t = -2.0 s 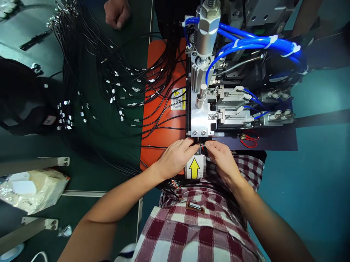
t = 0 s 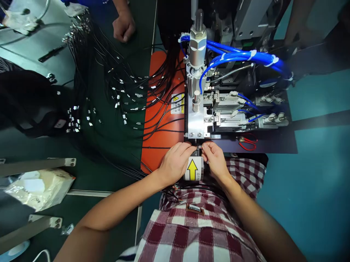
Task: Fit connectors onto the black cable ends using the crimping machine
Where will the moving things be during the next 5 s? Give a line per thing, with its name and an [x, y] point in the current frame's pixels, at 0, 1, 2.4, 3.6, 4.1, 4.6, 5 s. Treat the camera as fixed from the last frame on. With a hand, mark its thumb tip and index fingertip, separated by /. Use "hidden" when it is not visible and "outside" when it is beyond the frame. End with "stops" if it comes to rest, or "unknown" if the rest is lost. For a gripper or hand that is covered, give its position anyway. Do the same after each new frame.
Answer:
black cable: [154, 148] [157, 130] stops
left hand: [190, 154]/[197, 147] [167, 160]/[172, 145] [195, 175]/[199, 171] [193, 164]/[190, 166] [195, 165]/[189, 165] [194, 157]/[192, 159] [197, 157]/[196, 158]
right hand: [203, 143]/[203, 148] [224, 147]/[217, 149] [201, 170]/[201, 170] [202, 167]/[202, 167] [196, 167]/[199, 168] [195, 163]/[197, 166] [196, 162]/[196, 166]

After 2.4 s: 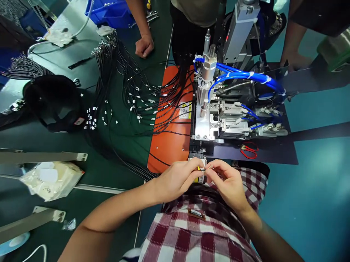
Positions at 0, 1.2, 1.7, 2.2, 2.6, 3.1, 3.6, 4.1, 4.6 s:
left hand: [200, 173]/[204, 171] [198, 164]/[195, 167] [200, 165]/[194, 165] [200, 157]/[197, 159] [203, 157]/[201, 159] [202, 158]/[200, 161] stops
right hand: [205, 169]/[206, 170] [206, 167]/[206, 168] [201, 167]/[203, 169] [200, 164]/[202, 167] [200, 163]/[200, 166] [204, 162]/[204, 162] [199, 164]/[201, 172] [199, 166]/[199, 174] [203, 167]/[202, 167]

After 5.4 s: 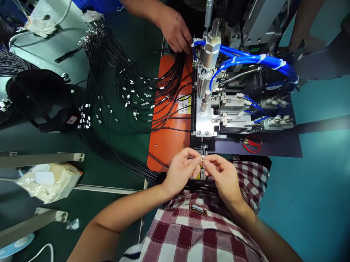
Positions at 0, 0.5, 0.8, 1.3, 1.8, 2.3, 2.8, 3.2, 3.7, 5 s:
left hand: [201, 157]/[199, 160] [201, 156]/[199, 159] [202, 157]/[199, 159] [205, 159]/[200, 162] [206, 160]/[201, 162] [209, 163]/[203, 164] [210, 165]/[204, 166] [208, 163]/[204, 166] stops
right hand: [202, 161]/[203, 161] [204, 162]/[205, 163] [207, 161]/[207, 161] [207, 162]/[206, 165] [207, 162]/[207, 166] [207, 162]/[209, 168] [207, 162]/[209, 168] [207, 161]/[208, 167] stops

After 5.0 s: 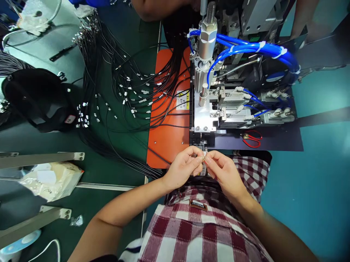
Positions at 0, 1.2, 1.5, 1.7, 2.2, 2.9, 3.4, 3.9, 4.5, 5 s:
black cable: [159, 155] [156, 162] [155, 162] [156, 162] [156, 162] [158, 157] [159, 148] stops
left hand: [205, 157]/[202, 159] [207, 158]/[202, 162] [207, 158]/[201, 161] [207, 157]/[201, 162] [206, 159]/[201, 162] [201, 155]/[203, 155] [197, 147]/[203, 143] stops
right hand: [204, 156]/[206, 164] [204, 158]/[205, 164] [206, 157]/[206, 160] [206, 158]/[205, 157] [205, 159]/[205, 162] [211, 151]/[212, 158] [208, 140]/[209, 147] stops

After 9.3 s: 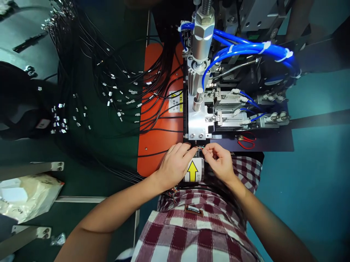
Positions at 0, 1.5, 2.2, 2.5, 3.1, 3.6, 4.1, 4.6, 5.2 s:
black cable: [151, 155] [146, 160] [153, 126] stops
black cable: hidden hidden hidden hidden [123, 193] [147, 166] [146, 173] stops
left hand: [191, 157]/[197, 149] [176, 163]/[180, 148] [165, 157]/[172, 143] [164, 148]/[170, 138] [150, 184]/[159, 180] [194, 176]/[200, 173] [197, 169]/[199, 171] [202, 166]/[195, 168] [199, 167]/[192, 168]
right hand: [204, 150]/[204, 152] [203, 144]/[203, 148] [239, 152]/[233, 153] [247, 158]/[242, 158] [212, 179]/[211, 174] [202, 175]/[204, 169] [208, 167]/[205, 165] [206, 166]/[206, 166] [199, 167]/[200, 165]

